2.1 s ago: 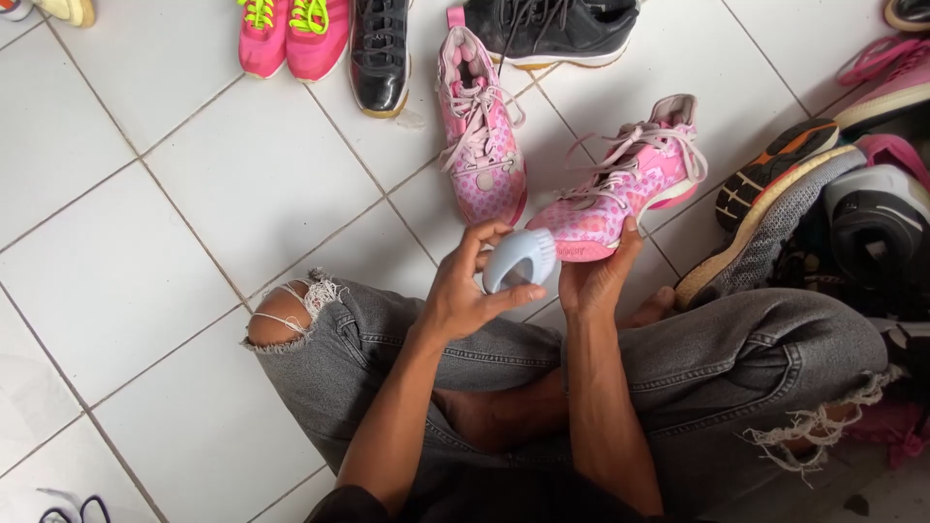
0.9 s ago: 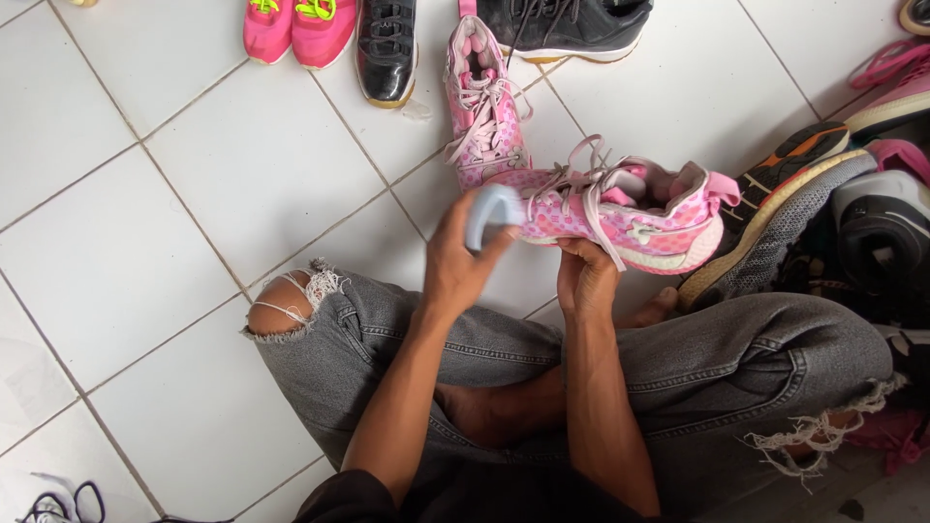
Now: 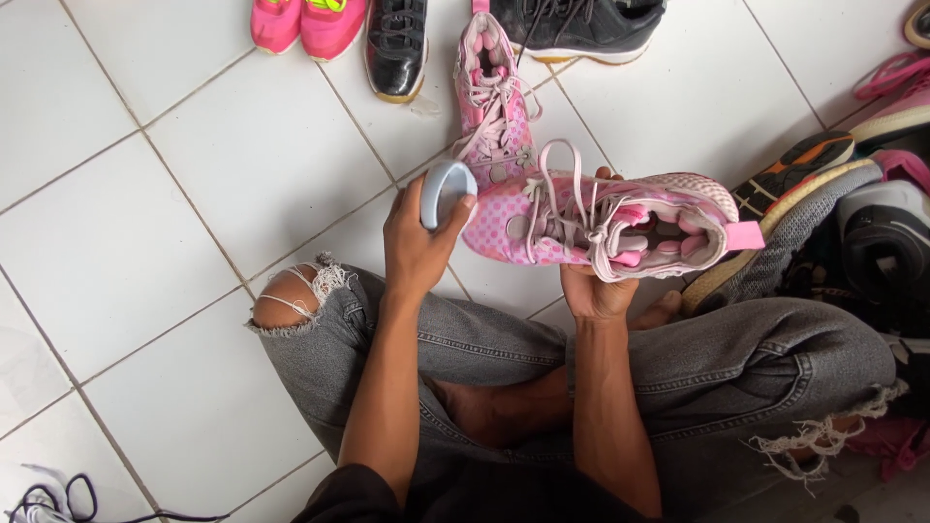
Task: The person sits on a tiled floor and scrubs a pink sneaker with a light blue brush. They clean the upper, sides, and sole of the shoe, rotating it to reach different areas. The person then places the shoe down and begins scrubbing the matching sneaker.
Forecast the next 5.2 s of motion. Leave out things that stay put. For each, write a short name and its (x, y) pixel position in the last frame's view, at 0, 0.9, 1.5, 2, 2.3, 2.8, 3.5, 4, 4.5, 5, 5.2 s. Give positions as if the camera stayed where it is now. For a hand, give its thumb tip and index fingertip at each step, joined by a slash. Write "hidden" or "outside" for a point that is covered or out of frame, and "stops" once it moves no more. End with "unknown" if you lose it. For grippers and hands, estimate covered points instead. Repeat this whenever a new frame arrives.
light blue scrub brush: (449, 193) (489, 215) (490, 207) (457, 191) (525, 225) (530, 212) (504, 218) (519, 212) (569, 237) (559, 208) (584, 233)
pink patterned sneaker: (599, 224) (606, 207) (609, 192) (583, 202) (589, 190) (585, 188) (571, 191) (569, 188) (586, 182) (613, 183) (599, 182)
left hand: (470, 200)/(436, 171) (507, 232)/(483, 194) (509, 225)/(470, 187) (469, 197)/(443, 181) (532, 255)/(504, 198) (549, 238)/(509, 187) (526, 237)/(488, 206) (537, 235)/(496, 192) (583, 273)/(548, 205) (569, 240)/(540, 187) (593, 262)/(574, 201)
right hand: (584, 254)/(605, 183) (587, 255)/(586, 199) (550, 218)/(592, 184) (652, 292)/(615, 175) (656, 248)/(633, 185) (616, 252)/(619, 189) (612, 257)/(620, 178) (606, 254)/(616, 182) (613, 259)/(638, 189) (699, 245)/(675, 173) (658, 224)/(642, 207)

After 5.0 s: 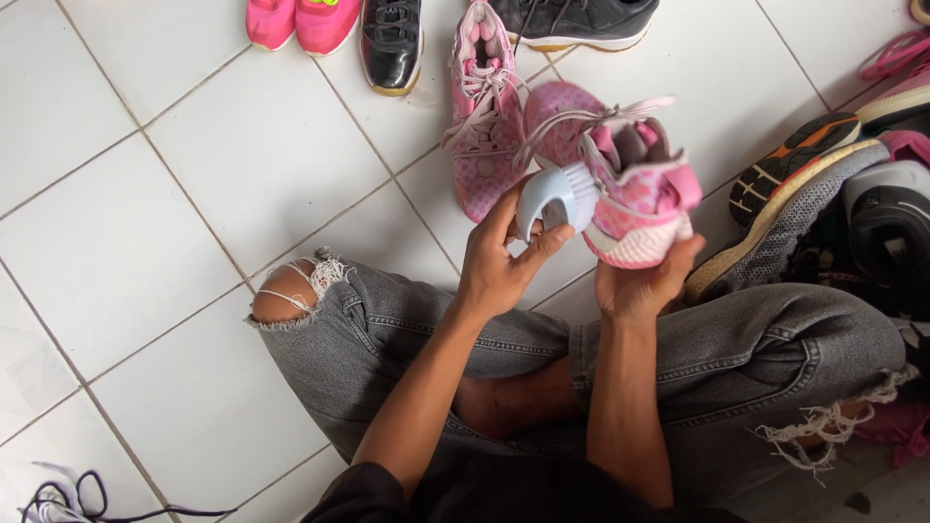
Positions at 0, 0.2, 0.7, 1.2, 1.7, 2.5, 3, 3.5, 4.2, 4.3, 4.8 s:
light blue scrub brush: (558, 200) (583, 225) (553, 192) (543, 202) (537, 200) (513, 207) (531, 217) (512, 202) (530, 207) (535, 214) (548, 237)
pink patterned sneaker: (613, 174) (599, 174) (592, 176) (584, 175) (583, 179) (631, 175) (654, 178) (662, 197) (655, 192) (645, 190) (656, 191)
left hand: (569, 233)/(539, 179) (593, 254)/(574, 193) (560, 221)/(535, 182) (548, 233)/(525, 184) (549, 228)/(514, 180) (531, 231)/(502, 178) (544, 244)/(514, 183) (527, 222)/(495, 175) (544, 225)/(510, 173) (548, 236)/(521, 177) (546, 262)/(548, 201)
right hand: (700, 235)/(675, 163) (659, 216)/(644, 198) (647, 216)/(648, 198) (618, 219)/(641, 196) (667, 211)/(632, 194) (589, 228)/(627, 177) (567, 230)/(625, 190) (568, 232)/(614, 185) (563, 241)/(590, 200) (561, 246)/(585, 208) (585, 254)/(591, 215)

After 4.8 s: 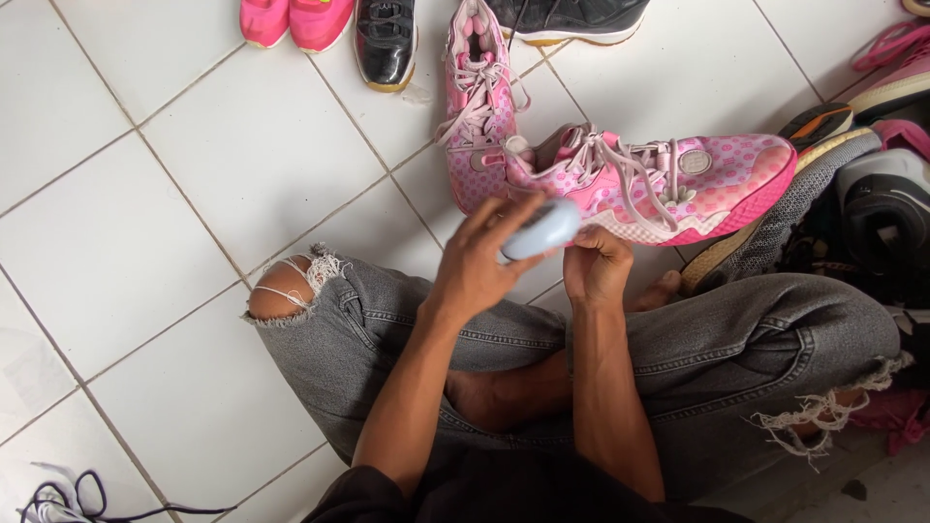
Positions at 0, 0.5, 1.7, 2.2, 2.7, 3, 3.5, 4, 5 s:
light blue scrub brush: (542, 230) (500, 202) (544, 191) (548, 177) (558, 183) (559, 190) (518, 170) (553, 181) (532, 168)
pink patterned sneaker: (651, 185) (649, 184) (594, 206) (620, 233) (625, 234) (624, 231) (618, 228) (630, 212) (596, 178)
left hand: (541, 255)/(541, 194) (513, 216)/(490, 172) (549, 212)/(523, 174) (570, 199)/(533, 178) (578, 207)/(558, 180) (581, 220)/(559, 167) (534, 188)/(508, 165) (579, 210)/(550, 178) (553, 185)/(537, 135)
right hand: (581, 249)/(586, 210) (589, 235)/(599, 196) (590, 251)/(639, 175) (658, 243)/(687, 194) (645, 259)/(673, 200) (650, 251)/(681, 188) (640, 251)/(709, 185) (639, 216)/(701, 183) (623, 230)/(655, 170)

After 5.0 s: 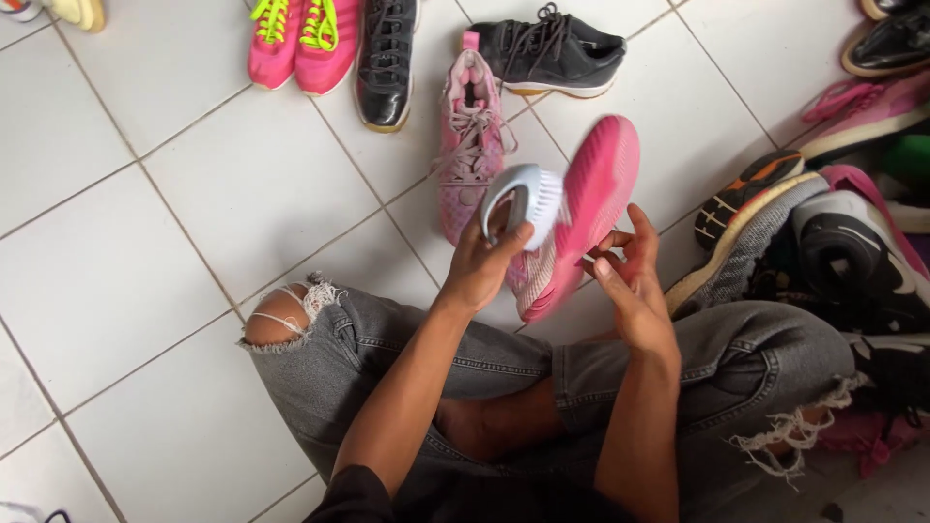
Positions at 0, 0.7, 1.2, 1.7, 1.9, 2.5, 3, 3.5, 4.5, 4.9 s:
light blue scrub brush: (522, 205) (558, 248) (579, 250) (580, 241) (542, 254) (548, 250) (508, 219) (552, 251) (562, 236) (563, 246)
pink patterned sneaker: (578, 215) (621, 222) (604, 219) (597, 222) (593, 224) (592, 219) (569, 227) (588, 232) (570, 227) (586, 239)
left hand: (540, 221)/(526, 176) (570, 287)/(559, 222) (589, 296)/(581, 210) (589, 291)/(587, 197) (555, 297)/(546, 219) (564, 293)/(553, 213) (524, 239)/(500, 205) (578, 284)/(542, 214) (588, 265)/(554, 194) (589, 282)/(559, 200)
right hand: (604, 263)/(632, 210) (660, 245)/(680, 223) (604, 255)/(651, 216) (584, 261)/(634, 221) (585, 263)/(637, 218) (586, 258)/(637, 199) (558, 255)/(610, 223) (554, 261)/(612, 236) (556, 244)/(596, 184) (558, 279)/(582, 187)

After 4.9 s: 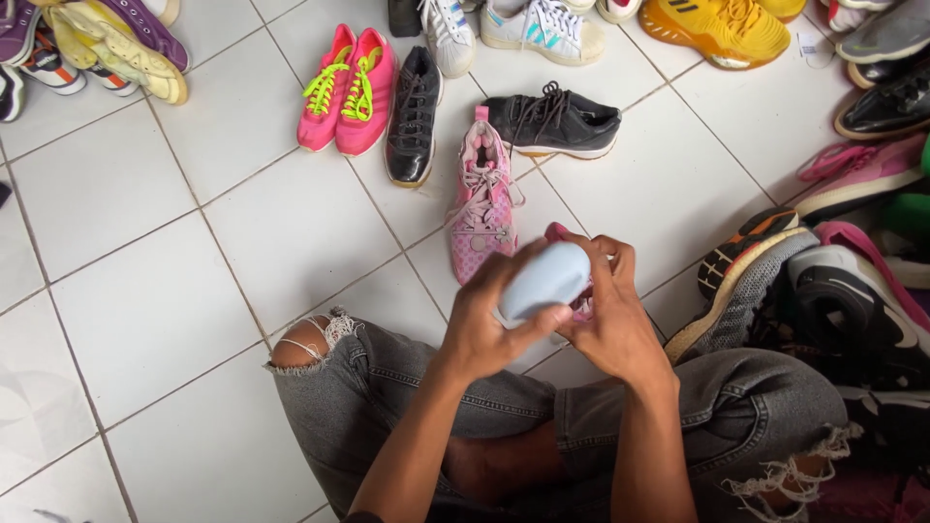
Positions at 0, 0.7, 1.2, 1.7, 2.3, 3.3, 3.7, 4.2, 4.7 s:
light blue scrub brush: (545, 282) (552, 268) (550, 258) (557, 253) (561, 268) (537, 287) (544, 293) (546, 288) (531, 293)
pink patterned sneaker: (573, 279) (584, 280) (596, 265) (609, 260) (624, 258) (616, 260) (615, 261) (616, 254) (611, 252)
left hand: (568, 315)/(541, 242) (565, 299)/(536, 237) (561, 285)/(537, 230) (567, 281)/(544, 226) (573, 290)/(551, 243) (549, 301)/(527, 265) (557, 309)/(534, 271) (554, 305)/(533, 271) (540, 305)/(522, 270)
right hand: (548, 315)/(567, 232) (575, 293)/(616, 225) (605, 270)/(629, 211) (642, 207)/(636, 199) (669, 205)/(659, 192) (684, 206)/(668, 200) (690, 208)/(678, 208) (684, 191)/(680, 209) (653, 202)/(671, 207)

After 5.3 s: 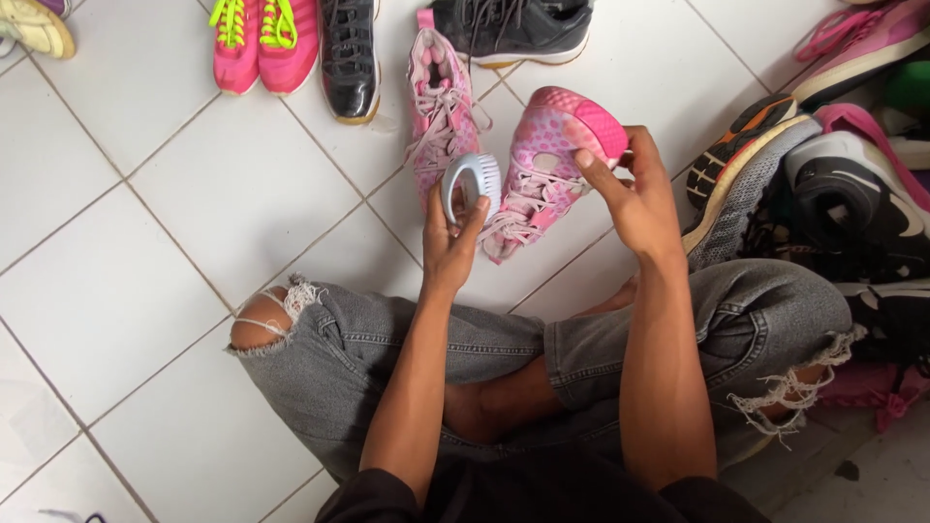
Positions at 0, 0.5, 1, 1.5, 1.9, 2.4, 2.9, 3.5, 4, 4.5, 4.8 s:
light blue scrub brush: (472, 187) (500, 204) (484, 201) (492, 247) (500, 264) (511, 265) (508, 251) (513, 283) (510, 276) (468, 225) (468, 214)
pink patterned sneaker: (549, 170) (571, 183) (595, 177) (592, 181) (536, 201) (524, 193) (527, 196) (522, 198) (528, 199) (537, 222) (535, 214)
left hand: (489, 198)/(457, 167) (523, 215)/(479, 191) (495, 217)/(466, 194) (485, 244)/(493, 211) (517, 283)/(504, 239) (521, 288)/(522, 235) (509, 274)/(519, 218) (518, 295)/(520, 258) (516, 291)/(520, 245) (462, 234)/(461, 199) (467, 227)/(455, 188)
right hand: (579, 152)/(600, 146) (587, 208)/(614, 168) (635, 183)/(632, 175) (643, 126)/(619, 152) (555, 167)/(575, 171) (536, 159)/(549, 159) (545, 160)/(554, 161) (543, 159)/(552, 160) (548, 162)/(556, 166) (568, 166)/(568, 171) (576, 177)/(567, 171)

